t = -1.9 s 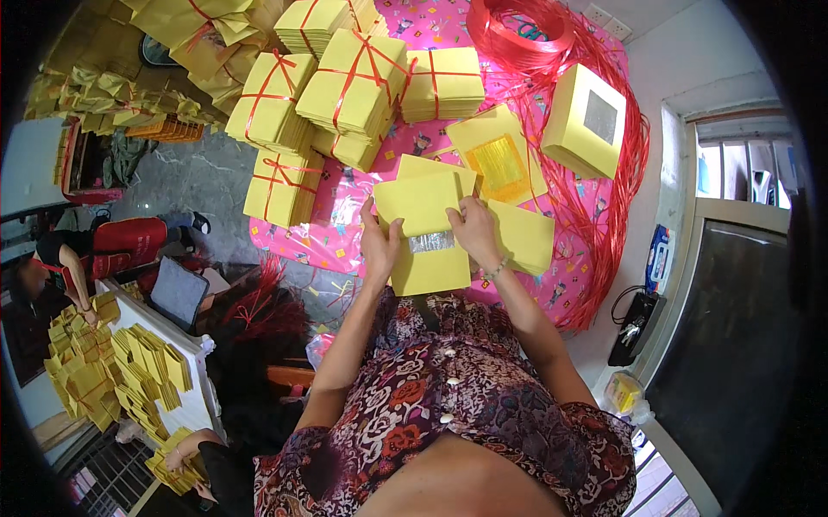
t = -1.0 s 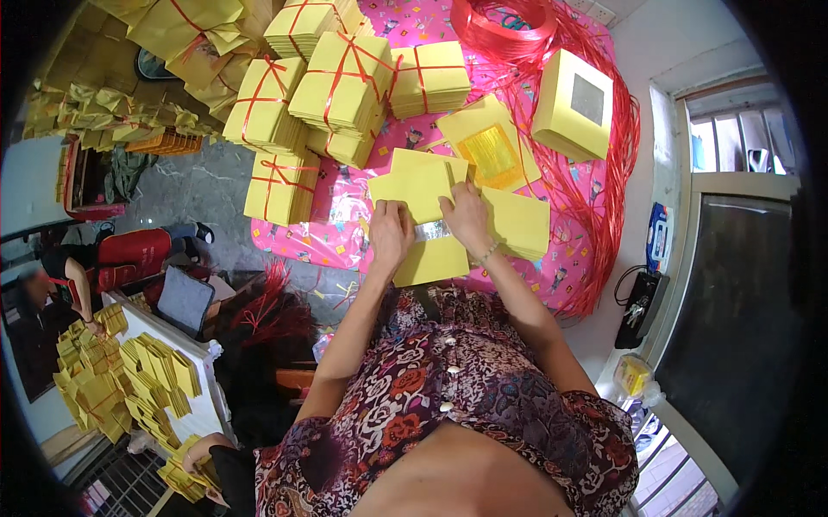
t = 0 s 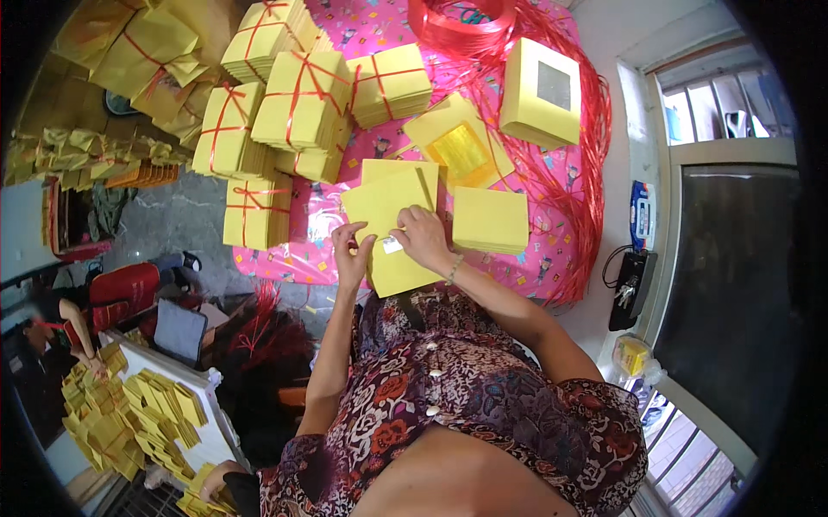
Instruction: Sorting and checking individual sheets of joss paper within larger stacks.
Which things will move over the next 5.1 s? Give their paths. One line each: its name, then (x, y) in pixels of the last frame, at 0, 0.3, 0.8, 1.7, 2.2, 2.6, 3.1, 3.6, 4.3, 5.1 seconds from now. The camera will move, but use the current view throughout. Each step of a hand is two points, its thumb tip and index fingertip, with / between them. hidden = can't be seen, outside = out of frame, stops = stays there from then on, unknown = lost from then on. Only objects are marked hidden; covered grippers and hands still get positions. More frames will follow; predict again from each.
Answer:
folded yellow joss paper bunch: (384, 204) (385, 202) (383, 195) (486, 215) (488, 214) (502, 219) (497, 213) stops
silver-foil joss paper bunch: (401, 264) (401, 264) (401, 264) (401, 264) (401, 264) (401, 264) (398, 241) (393, 232) (397, 229) (398, 219)
left hand: (373, 238)/(364, 225) (368, 234)/(361, 221) (359, 214)/(350, 211) (458, 224)/(448, 200) (470, 226)/(441, 204) (480, 228)/(474, 193) (365, 266)/(357, 263) (351, 251)/(370, 256) (381, 255)/(375, 249) (480, 242)/(489, 217)
right hand: (394, 233)/(405, 225) (392, 235)/(397, 210) (393, 230)/(395, 214) (504, 223)/(522, 207) (507, 223)/(504, 224) (518, 220)/(514, 224) (440, 273)/(436, 247) (414, 278)/(404, 252) (430, 262)/(436, 233) (536, 242)/(534, 235)

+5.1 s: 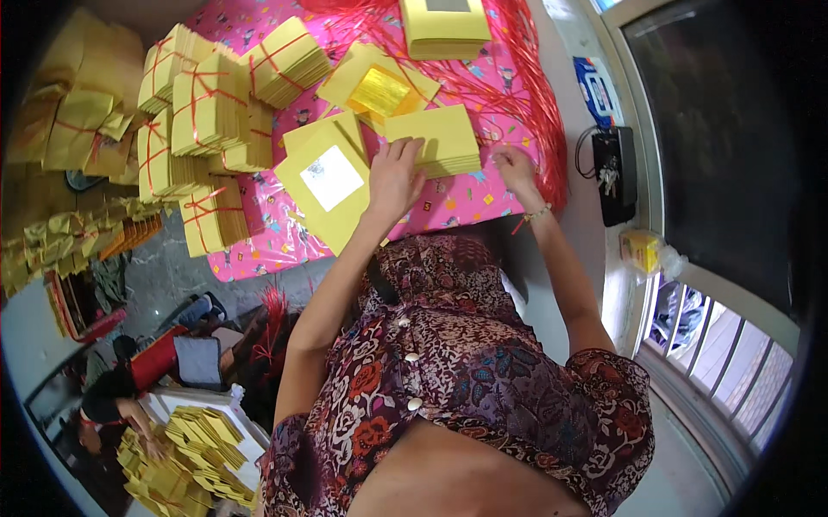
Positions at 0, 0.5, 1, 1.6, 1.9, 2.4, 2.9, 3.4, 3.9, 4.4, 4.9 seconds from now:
folded yellow joss paper bunch: (431, 134) (423, 136) (425, 132) (427, 131) (427, 130) (428, 130) (431, 130) (423, 121) (424, 116) (425, 119) (430, 125)
left hand: (421, 172)/(418, 142) (425, 172)/(426, 140) (417, 166)/(420, 136) (420, 163)/(420, 134) (420, 164)/(420, 135) (419, 165)/(422, 136) (421, 166)/(422, 137) (411, 154)/(414, 126) (408, 151)/(412, 123) (411, 155)/(415, 125) (418, 163)/(422, 133)
right hand: (495, 157)/(492, 152) (468, 176)/(467, 166) (468, 171)/(465, 162) (466, 167)/(467, 158) (464, 168)/(467, 157) (465, 163)/(467, 154) (465, 159)/(468, 153) (478, 148)/(466, 148) (467, 149)/(461, 145) (462, 151)/(461, 149) (459, 149)/(466, 153)

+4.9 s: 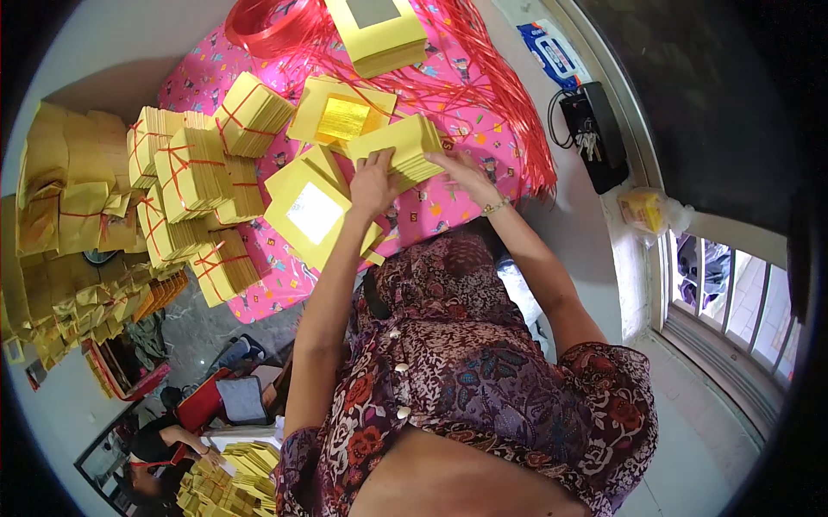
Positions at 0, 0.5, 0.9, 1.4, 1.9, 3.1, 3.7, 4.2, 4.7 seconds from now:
stack of folded yellow joss paper: (399, 151) (384, 160) stops
left hand: (396, 180)/(392, 149) (414, 190)/(397, 157) (376, 252)/(358, 234) (366, 244)/(354, 233) (349, 211)/(344, 209) (341, 216)/(347, 214) stops
right hand: (429, 156)/(442, 157) (448, 155)/(461, 133) (378, 226)/(369, 211) (375, 220)/(372, 196) (370, 227)/(358, 213) (364, 213)/(354, 194) stops

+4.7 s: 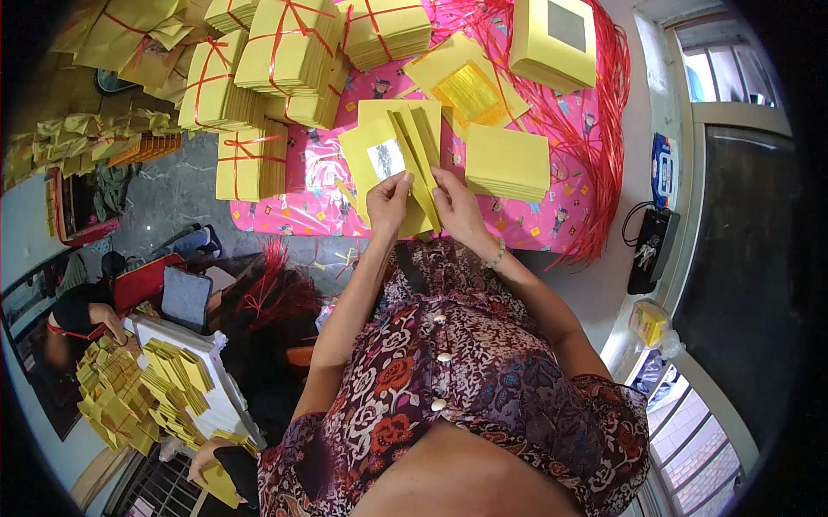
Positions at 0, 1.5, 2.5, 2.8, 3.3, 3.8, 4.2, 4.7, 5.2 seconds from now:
left hand: (407, 175)/(410, 173) (409, 174)/(411, 176) (412, 175)/(411, 175) (412, 176)/(412, 176) (415, 174)/(413, 174) (411, 175)/(413, 176) (411, 175)/(413, 176) (410, 174)/(413, 176) (375, 198)/(378, 179)

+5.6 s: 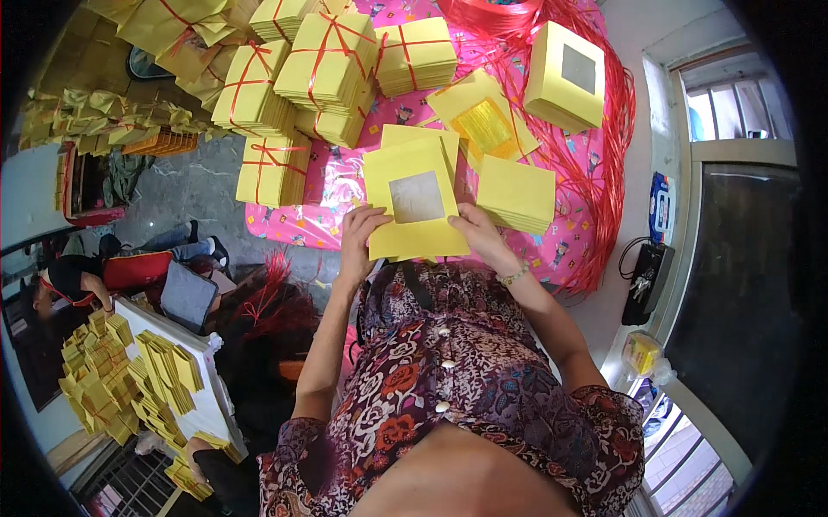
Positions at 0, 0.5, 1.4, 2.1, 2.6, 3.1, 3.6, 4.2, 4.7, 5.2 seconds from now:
silver-foil joss paper bunch: (415, 200) (407, 183) (409, 184) (408, 184) (408, 180) (409, 180) (407, 186) (405, 180) (506, 175) (507, 194)
left hand: (384, 236)/(387, 217) (383, 216)/(381, 206) (386, 206)/(371, 204) (391, 203)/(373, 191) (409, 212)/(392, 195) (410, 216)/(392, 196) (389, 219)/(368, 208) (371, 205)/(366, 197) (465, 183)/(456, 167) (484, 196)/(476, 187)
right hand: (452, 219)/(445, 214) (442, 207)/(450, 198) (436, 191)/(456, 192) (436, 190)/(456, 191) (429, 194)/(441, 189) (420, 215)/(429, 209) (412, 221)/(425, 212) (419, 202)/(431, 189) (531, 194)/(545, 187) (528, 214)/(547, 207)

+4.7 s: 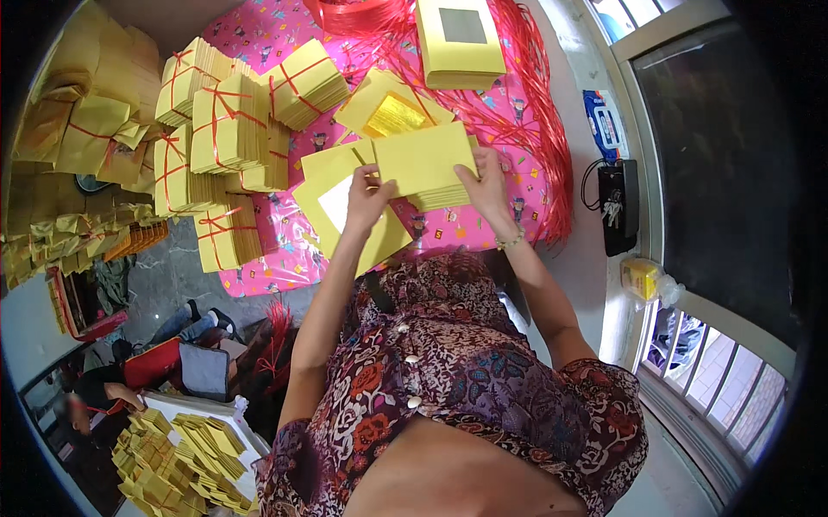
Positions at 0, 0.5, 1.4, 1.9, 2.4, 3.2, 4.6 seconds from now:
silver-foil joss paper bunch: (424, 159) (440, 175) (456, 179) (453, 171) stops
loose silver-foil joss paper sheets: (344, 207) (344, 207) (344, 207) (344, 207) (352, 212) (428, 27) (465, 30)
left hand: (391, 182)/(380, 170) (420, 186)/(413, 180) (437, 188)/(403, 177) (347, 222)/(316, 200) (334, 240)/(321, 233) (344, 228)/(334, 228) (341, 233)/(331, 232)
right hand: (457, 166)/(471, 154) (468, 186)/(488, 171) (480, 182)/(482, 175) (418, 213)/(417, 203) (395, 239)/(409, 229) (466, 80)/(465, 73) (503, 60)/(517, 49)

